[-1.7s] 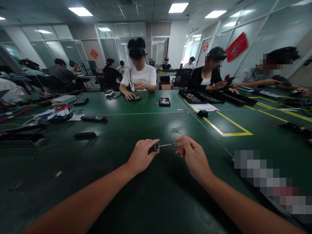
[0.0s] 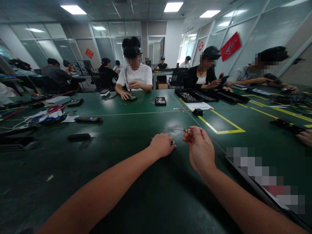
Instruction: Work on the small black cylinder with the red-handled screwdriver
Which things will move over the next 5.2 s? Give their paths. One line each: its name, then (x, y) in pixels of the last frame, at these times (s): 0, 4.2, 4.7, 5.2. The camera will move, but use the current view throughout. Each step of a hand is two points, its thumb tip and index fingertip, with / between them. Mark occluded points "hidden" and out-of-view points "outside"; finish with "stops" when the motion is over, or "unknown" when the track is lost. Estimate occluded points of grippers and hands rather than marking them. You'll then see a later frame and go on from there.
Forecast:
red-handled screwdriver: (184, 131) (171, 138) stops
right hand: (195, 125)/(190, 128) (178, 131)/(175, 135) (178, 132)/(175, 135) (173, 133)/(171, 136)

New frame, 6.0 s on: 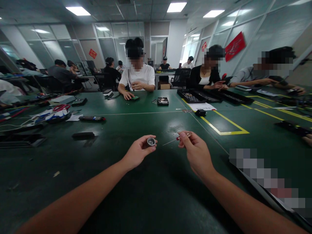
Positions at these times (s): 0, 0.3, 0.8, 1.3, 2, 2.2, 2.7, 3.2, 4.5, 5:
red-handled screwdriver: (177, 138) (178, 140) (171, 144) (172, 143) (172, 142) (169, 145) (169, 144) (169, 146) (171, 143) (169, 148)
small round connector insert: (151, 142) (154, 146) stops
left hand: (157, 149)/(156, 138) (157, 153)/(158, 144) (157, 153)/(158, 143) (157, 154)/(159, 143) (157, 153)/(158, 143) (156, 153)/(158, 143) (154, 151)/(157, 142) (154, 150)/(156, 141) (156, 151)/(158, 142) (156, 152)/(158, 144)
right hand: (180, 133)/(178, 137) (183, 134)/(180, 136) (175, 141)/(173, 140) (175, 140)/(174, 139) (175, 139)/(174, 139) (172, 145)/(170, 143) (173, 144)/(169, 139) (174, 143)/(167, 142) (177, 137)/(174, 140) (172, 146)/(168, 145)

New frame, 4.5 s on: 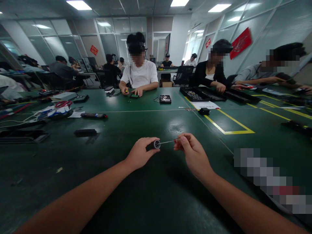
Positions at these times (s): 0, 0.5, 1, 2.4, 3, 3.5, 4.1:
right hand: (181, 135)/(178, 138) (176, 144)/(171, 143) (181, 134)/(179, 137) (183, 132)/(181, 136) (181, 136)/(177, 139) (182, 137)/(178, 140) (180, 138)/(177, 141)

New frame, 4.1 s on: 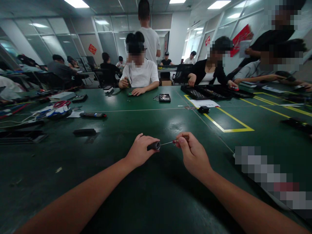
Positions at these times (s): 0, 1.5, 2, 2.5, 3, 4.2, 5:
left hand: (157, 150)/(160, 142) (157, 151)/(159, 143) (158, 152)/(160, 145) (158, 151)/(162, 143) (157, 150)/(160, 142) (157, 151)/(158, 144) (158, 152)/(157, 150)
right hand: (179, 137)/(176, 139) (179, 140)/(175, 141) (175, 142)/(173, 143) (177, 140)/(174, 141) (178, 138)/(175, 141) (178, 140)/(175, 141) (172, 143)/(169, 142)

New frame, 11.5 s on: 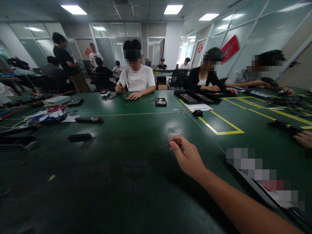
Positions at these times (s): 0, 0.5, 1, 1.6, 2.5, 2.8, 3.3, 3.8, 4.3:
red-handled screwdriver: (170, 144) (170, 144) (170, 143) (174, 146) (169, 148) (167, 155) (170, 150) (169, 149) (174, 143)
small black cylinder: hidden hidden (47, 136) (147, 141) (152, 151) (152, 150) (151, 150) (151, 150) (153, 152)
right hand: (171, 142)/(169, 143) (171, 142)/(169, 143) (170, 143)/(168, 141) (173, 142)/(173, 147) (170, 149)/(167, 147) (174, 156)/(164, 159) (172, 148)/(169, 146) (172, 146)/(169, 144) (178, 134)/(177, 140)

